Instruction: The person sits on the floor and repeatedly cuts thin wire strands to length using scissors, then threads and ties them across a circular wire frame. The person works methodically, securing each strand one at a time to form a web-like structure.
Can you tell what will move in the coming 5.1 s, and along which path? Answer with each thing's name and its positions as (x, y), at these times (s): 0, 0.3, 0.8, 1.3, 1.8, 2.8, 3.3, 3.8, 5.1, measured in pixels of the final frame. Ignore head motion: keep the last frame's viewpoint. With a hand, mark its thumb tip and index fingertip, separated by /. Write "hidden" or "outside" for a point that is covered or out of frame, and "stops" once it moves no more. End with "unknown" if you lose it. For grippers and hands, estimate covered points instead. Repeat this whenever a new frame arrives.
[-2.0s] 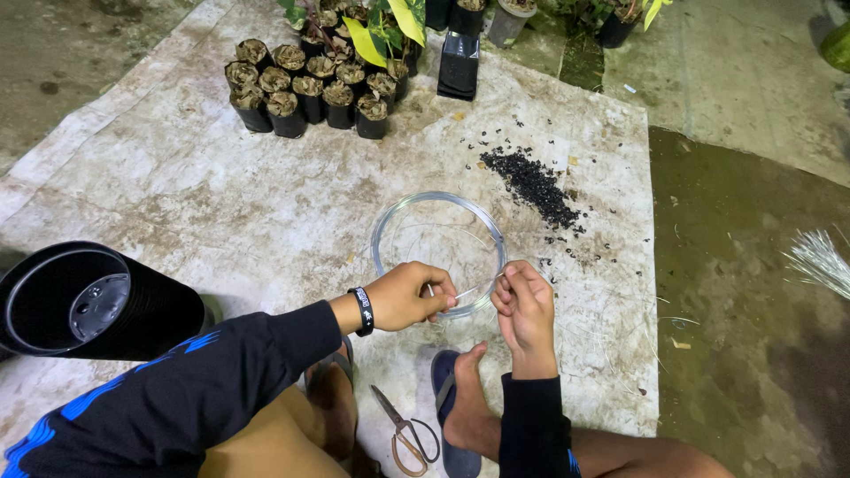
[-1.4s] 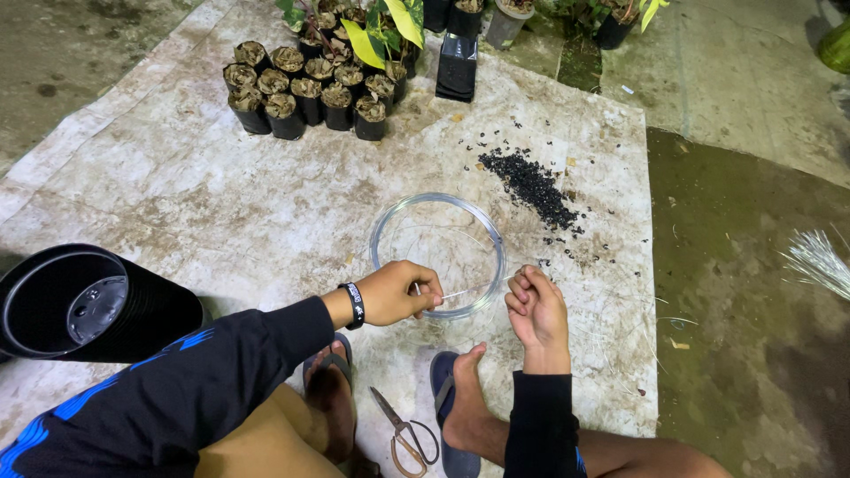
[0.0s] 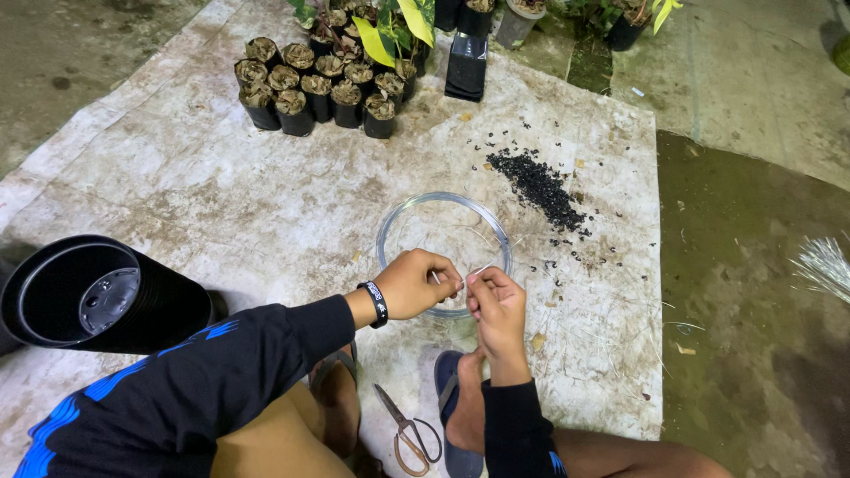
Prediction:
thin silver wire strand: (471, 274) (478, 279) (482, 283) (470, 272) (474, 274) (462, 251) (459, 227) (455, 229) (440, 291)
left hand: (457, 287)/(457, 288) (454, 294)/(454, 293) (450, 296)/(453, 296) (456, 282)/(455, 281) (453, 285)/(454, 284) (454, 268)/(454, 268) (454, 258)/(455, 257) (453, 256)/(453, 258) (439, 302)/(430, 291)
right hand: (472, 278)/(472, 281) (499, 270)/(498, 275) (526, 267)/(524, 270) (464, 279)/(463, 279) (476, 277)/(475, 280) (453, 285)/(450, 286) (450, 282)/(448, 282) (455, 284)/(451, 285) (441, 305)/(435, 303)

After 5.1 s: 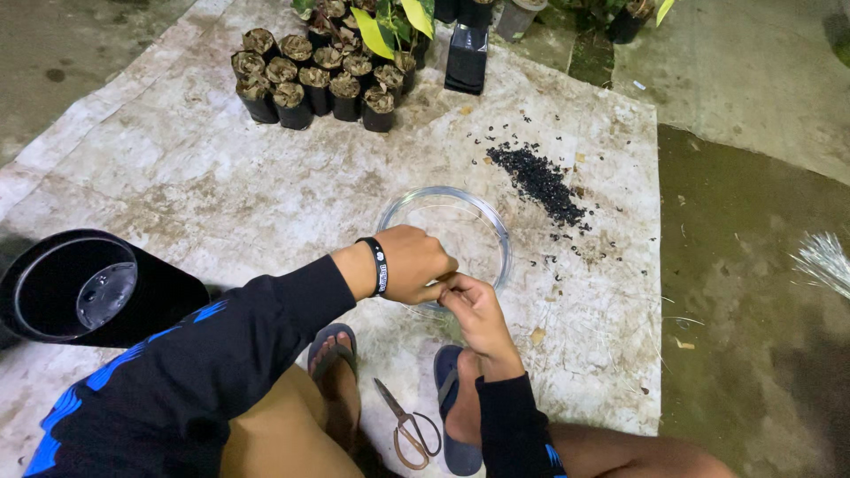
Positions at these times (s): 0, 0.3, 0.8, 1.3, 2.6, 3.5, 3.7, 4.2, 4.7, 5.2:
metal scissors: (405, 420) (405, 420) (405, 420) (405, 420) (405, 420) (399, 406) (400, 410) (407, 405) (449, 401) (462, 408)
thin silver wire strand: (441, 279) (433, 304) (435, 308) (440, 298) (457, 297) (451, 292) (453, 293) (454, 299) stops
left hand: (440, 290)/(432, 279) (424, 311)/(418, 311) (427, 314)/(421, 317) (432, 306)/(425, 302) (449, 300)/(445, 305) (445, 298)/(442, 299) (447, 299)/(443, 301) (450, 302)/(446, 304) (450, 311)/(448, 314) (450, 311)/(447, 312)
right hand: (442, 293)/(436, 292) (429, 322)/(427, 322) (437, 321)/(443, 323) (440, 311)/(443, 311) (497, 332)/(507, 314) (398, 426)/(413, 395) (404, 426)/(415, 406) (407, 413)/(419, 401) (442, 417)/(434, 409) (435, 424)/(443, 410)

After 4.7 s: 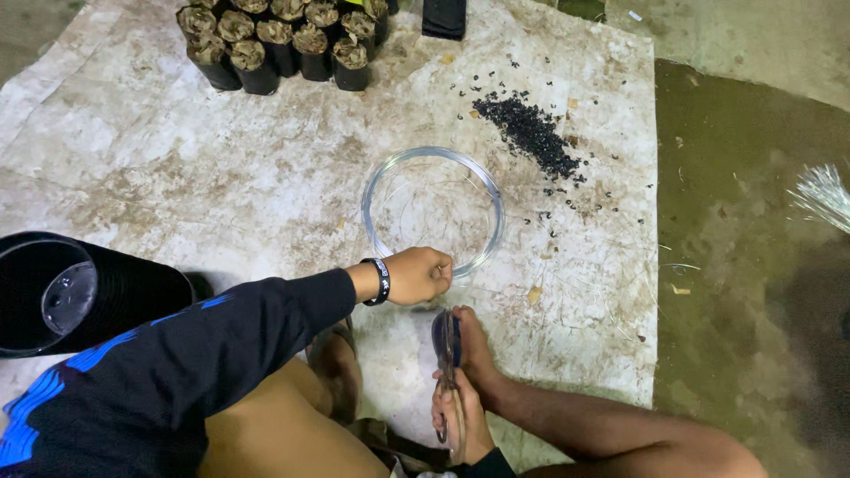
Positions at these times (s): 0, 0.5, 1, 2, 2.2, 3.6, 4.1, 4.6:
metal scissors: (448, 372) (461, 378) (461, 352) (459, 329) (459, 328) (450, 310) (446, 324) (448, 314)
right hand: (441, 390)/(432, 381) (434, 396)/(441, 382) (445, 369)/(442, 352) (444, 346)/(444, 331) (446, 344)/(443, 327) (443, 309)/(440, 323) (437, 325)/(432, 333) (449, 310)/(449, 318)

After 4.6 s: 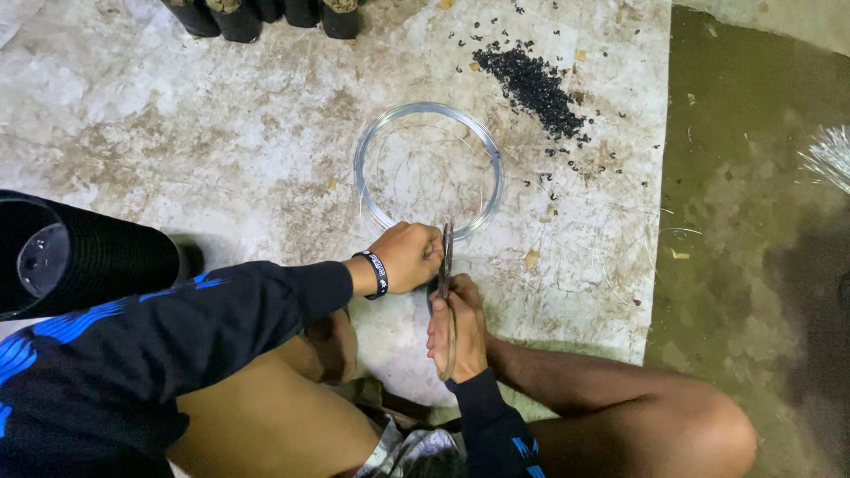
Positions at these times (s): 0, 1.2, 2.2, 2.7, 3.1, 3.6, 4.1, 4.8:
metal scissors: (445, 295) (406, 357) stops
thin silver wire strand: (441, 244) (472, 236) (475, 232) (475, 233) (525, 217) (744, 246) (827, 181) hidden
left hand: (434, 255)/(428, 259) (468, 229)/(465, 237) (464, 227)/(464, 230) (471, 235)/(465, 232) (464, 235)/(457, 233) (507, 273)/(500, 271) (480, 252)/(474, 252) (478, 231)/(480, 234)
right hand: (445, 291)/(446, 298) (479, 248)/(473, 243) (480, 237)/(481, 236) (481, 237)/(480, 238) (605, 216)/(604, 221) outside outside (582, 268)/(587, 281)

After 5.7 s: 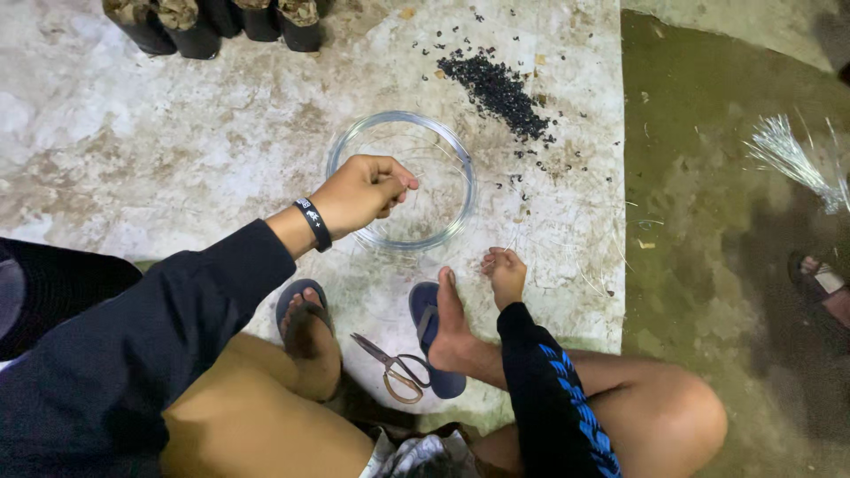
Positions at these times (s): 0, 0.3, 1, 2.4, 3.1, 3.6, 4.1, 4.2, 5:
thin silver wire strand: (417, 186) (418, 183) (408, 169) (391, 189) (389, 178) (384, 180) (395, 178) (399, 184) (382, 192)
left hand: (404, 186)/(415, 191) (407, 178)/(416, 183) (394, 162)/(402, 162) (392, 167)/(389, 176) (384, 154)/(381, 160) (380, 143)/(376, 151) (357, 110)/(362, 121) (352, 111)/(358, 128) (387, 149)/(386, 153)
right hand: (498, 252)/(490, 250) (493, 240)/(485, 242) (468, 218)/(453, 216) (381, 232)/(375, 234) (394, 234)/(389, 241) (399, 234)/(394, 243) (404, 236)/(397, 240) (406, 234)/(397, 236) (389, 240)/(384, 233)

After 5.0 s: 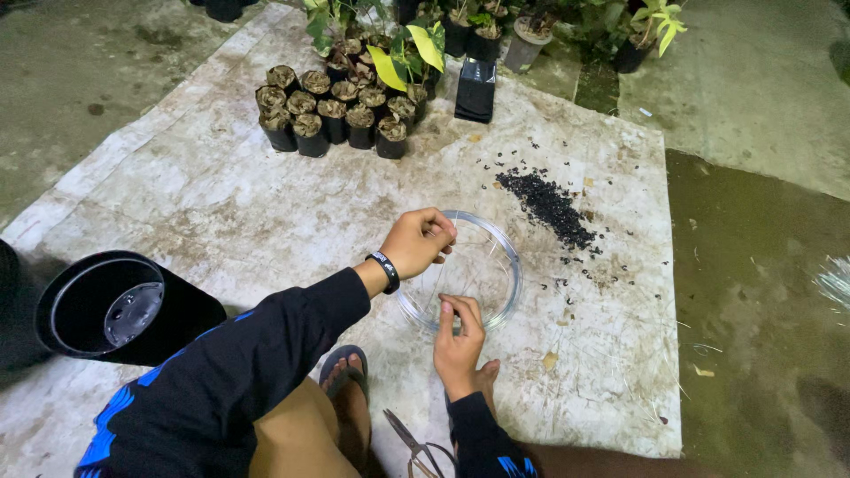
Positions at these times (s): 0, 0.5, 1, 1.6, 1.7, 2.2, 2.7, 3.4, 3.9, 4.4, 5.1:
thin silver wire strand: (445, 266) (424, 281) (436, 278) (474, 289) (475, 289) (472, 293) stops
left hand: (453, 232)/(451, 235) (449, 254)/(453, 258) (456, 259)/(455, 260) (457, 291)/(455, 290) (456, 290)/(454, 289) (458, 290)/(457, 289) (463, 292)/(460, 292) stops
right hand: (446, 305)/(442, 299) (389, 323)/(387, 322) (377, 336)/(381, 333) (510, 291)/(506, 284) (508, 292)/(504, 287) (499, 292)/(497, 293) (491, 293)/(491, 291) (482, 293)/(479, 294) stops

